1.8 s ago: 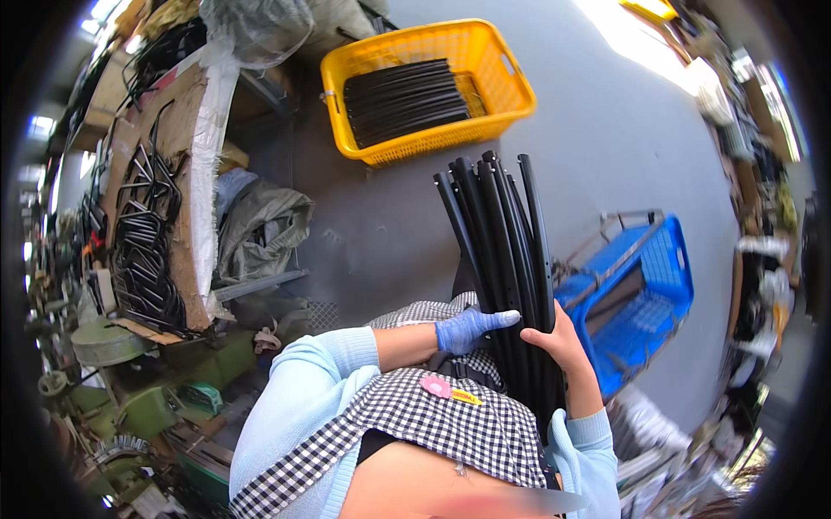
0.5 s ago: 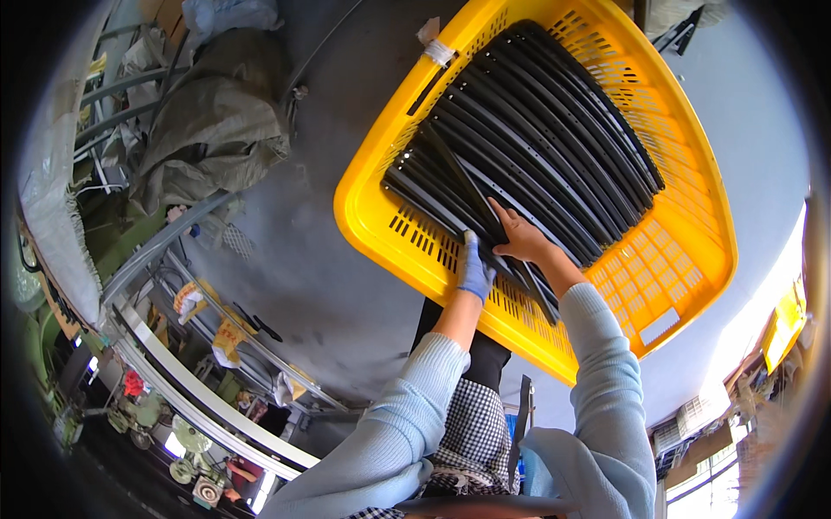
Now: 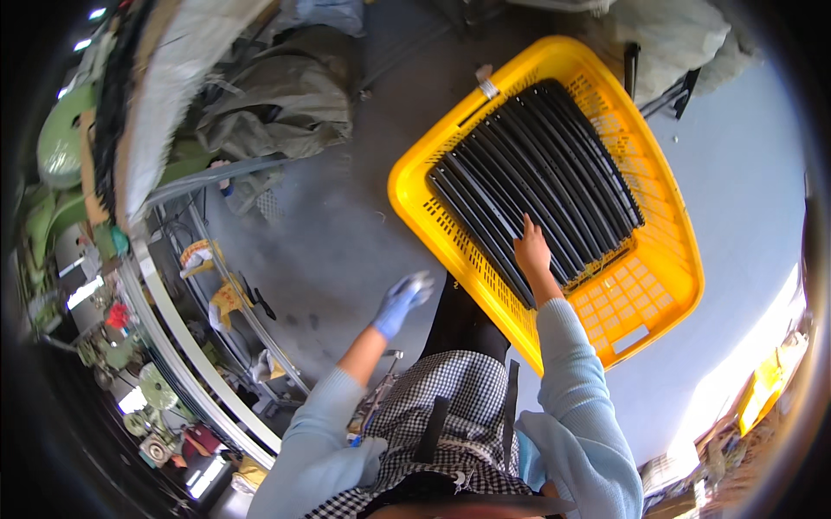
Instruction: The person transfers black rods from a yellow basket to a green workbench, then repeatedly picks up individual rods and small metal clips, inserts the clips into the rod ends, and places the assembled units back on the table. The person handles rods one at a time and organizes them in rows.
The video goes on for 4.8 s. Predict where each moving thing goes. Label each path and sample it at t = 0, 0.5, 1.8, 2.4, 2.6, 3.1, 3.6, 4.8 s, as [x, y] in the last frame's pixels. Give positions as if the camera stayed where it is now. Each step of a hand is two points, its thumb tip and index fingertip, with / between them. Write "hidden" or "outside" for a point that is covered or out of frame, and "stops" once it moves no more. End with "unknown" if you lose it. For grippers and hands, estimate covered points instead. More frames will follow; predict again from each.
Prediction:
beige fabric strap: hidden hidden [180, 387] [190, 376] [188, 381] [199, 397] [188, 408] [282, 262]
left hand: [415, 282]/[423, 276] [372, 434]/[378, 435] [189, 381]/[192, 387] [198, 386]/[199, 386] [192, 388]/[193, 385] [198, 426]/[199, 424] [191, 422]/[191, 422] [298, 270]/[303, 251]
right hand: [516, 242]/[527, 215] [566, 259]/[570, 260] [172, 363]/[174, 359] [173, 381]/[172, 377] [183, 382]/[181, 375] [181, 377]/[176, 374] [194, 382]/[195, 391] [200, 372]/[196, 378]

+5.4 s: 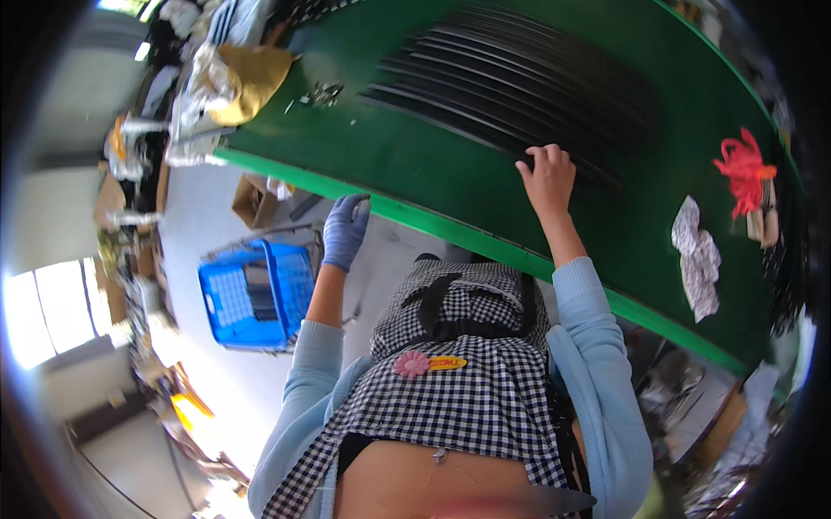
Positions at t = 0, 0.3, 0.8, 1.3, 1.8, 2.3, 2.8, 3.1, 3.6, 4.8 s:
curved black rod: [487, 140] [462, 153] [597, 124] [510, 223] [464, 176] [467, 180] [470, 159] [470, 159] [468, 159] [402, 145]
curved black rod: hidden [501, 129] [506, 134] [501, 147] [484, 148] stops
small metal spring clip: hidden hidden hidden hidden hidden [337, 105] [360, 143] [380, 176] [350, 155] [330, 144]
left hand: [363, 206]/[361, 199] [352, 124]/[349, 118] [403, 111]/[407, 92] [408, 122]/[411, 111] [346, 118]/[343, 106] [343, 115]/[340, 110] [370, 141]/[368, 134] [381, 187]/[383, 153] [335, 144]/[349, 148] [311, 133]/[369, 128]
right hand: [525, 165]/[534, 152] [527, 200]/[537, 186] [554, 236]/[568, 230] [491, 197]/[487, 197] [457, 197]/[462, 186] [453, 190]/[460, 173] [398, 150]/[395, 153] [387, 162]/[375, 174] [405, 163]/[412, 143] [383, 139]/[402, 161]

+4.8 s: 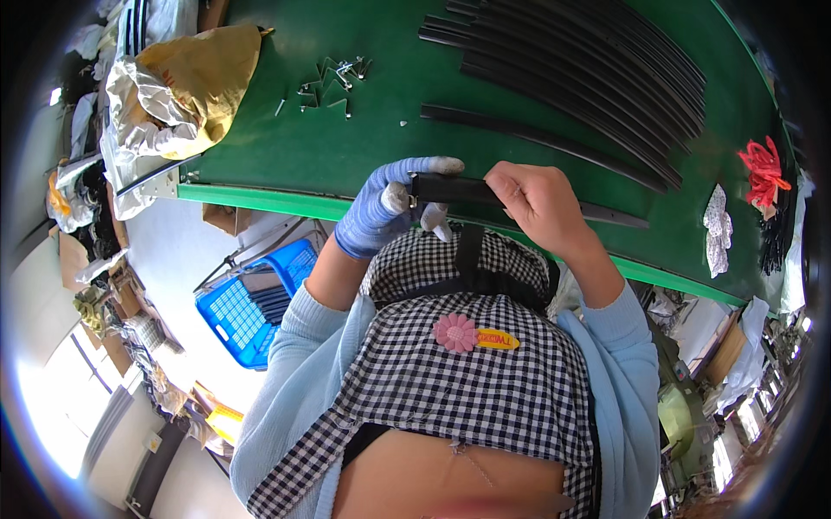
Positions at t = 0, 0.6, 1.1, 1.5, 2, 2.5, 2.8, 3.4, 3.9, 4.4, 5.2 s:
curved black rod: [530, 200] [529, 202] [532, 203] [522, 188] [572, 205] [531, 174] [535, 179] stops
curved black rod: [548, 139] [548, 139] [548, 139] [548, 139] [548, 139] [548, 139] [548, 139] [548, 139] [547, 141] [525, 150] [531, 174]
small metal spring clip: hidden hidden hidden hidden hidden [370, 112] [380, 111] [440, 185] [417, 146] [395, 123] hidden
left hand: [390, 194]/[453, 156] [409, 189]/[457, 167] [449, 224]/[438, 197] [409, 171]/[412, 167] [354, 180]/[350, 158] [379, 132]/[372, 126] [391, 130]/[378, 117] [450, 174]/[458, 159] [399, 136]/[411, 134] [383, 119]/[390, 105] [400, 144]/[444, 129]
right hand: [484, 178]/[498, 195] [486, 181]/[492, 191] [494, 174]/[519, 206] [465, 172]/[473, 173] [514, 194]/[530, 198] [452, 150]/[456, 144] [454, 141]/[450, 139] [446, 186]/[453, 176] [463, 139]/[474, 115] [467, 150]/[478, 124] [482, 184]/[492, 150]

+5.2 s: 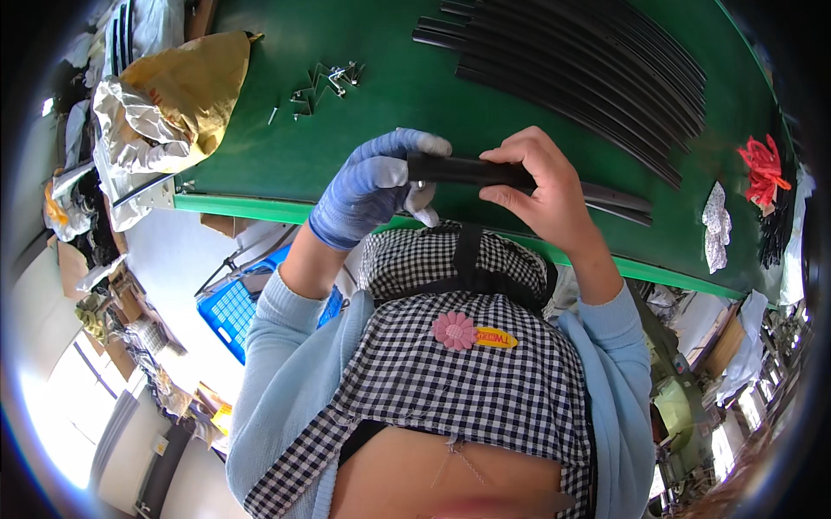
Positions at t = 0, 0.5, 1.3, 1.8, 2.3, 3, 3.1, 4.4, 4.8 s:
curved black rod: [530, 178] [532, 174] [559, 155] stops
left hand: [397, 160]/[441, 140] [431, 197]/[428, 167] [463, 310]/[475, 289] [425, 340]/[424, 324] [440, 356]/[433, 346] [539, 259]/[539, 235] [539, 252]/[540, 227] [500, 310]/[510, 296] [508, 306]/[511, 295]
right hand: [480, 195]/[490, 160] [493, 191]/[500, 157] [532, 299]/[537, 281] [558, 343]/[555, 333] [549, 357]/[546, 346] [561, 293]/[560, 307] [563, 296]/[563, 308] [532, 307]/[520, 274] [523, 309]/[516, 278]

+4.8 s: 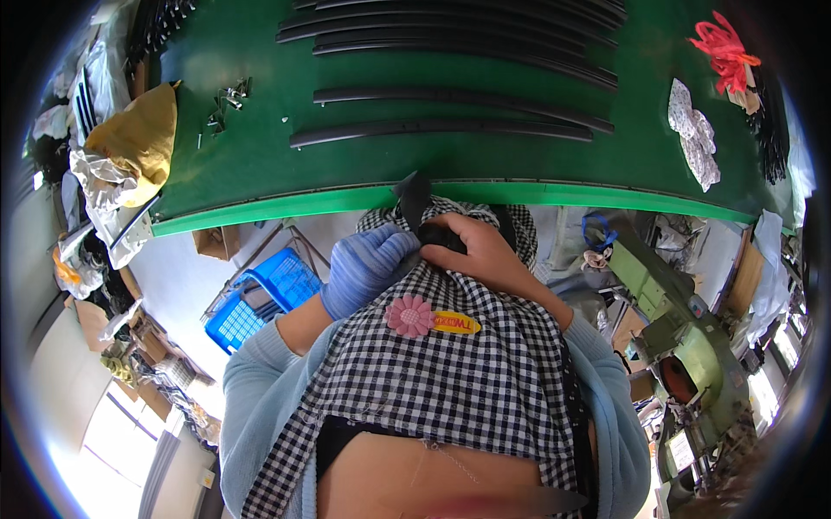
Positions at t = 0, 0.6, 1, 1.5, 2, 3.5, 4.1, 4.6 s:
left hand: [416, 258]/[413, 244] [414, 255]/[417, 245] [399, 253]/[401, 236] [380, 251]/[382, 236] [417, 231]/[404, 211] [432, 243]/[422, 231] [437, 241]/[423, 234] [431, 234]/[422, 227]
right hand: [422, 255]/[426, 228] [420, 270]/[430, 243] [421, 267]/[427, 241] [419, 266]/[420, 250] [453, 241]/[430, 238] [456, 249]/[468, 239] [453, 246]/[464, 234] [458, 252]/[468, 238]

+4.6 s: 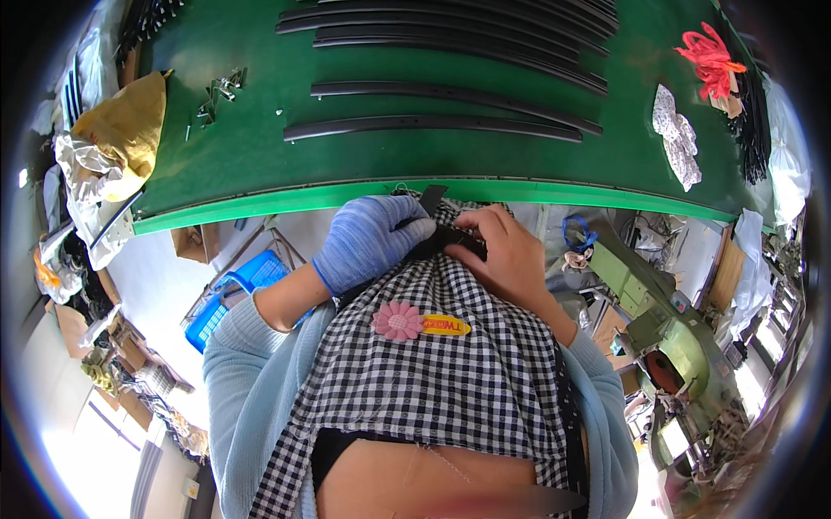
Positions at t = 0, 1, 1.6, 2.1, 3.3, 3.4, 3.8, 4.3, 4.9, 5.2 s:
left hand: [428, 228]/[418, 222] [405, 259]/[394, 225] [437, 235]/[432, 219] [448, 234]/[439, 226] [425, 254]/[434, 231] [433, 254]/[445, 228] [432, 267]/[438, 230] [472, 228]/[464, 229] [480, 254]/[481, 222] [479, 257]/[486, 225]
right hand: [454, 246]/[464, 232] [453, 240]/[451, 221] [453, 244]/[463, 231] [455, 248]/[466, 237] [509, 285]/[523, 264] [511, 297]/[521, 280] [522, 274]/[518, 279] [491, 244]/[488, 243] [487, 248]/[489, 250] [501, 245]/[490, 233]

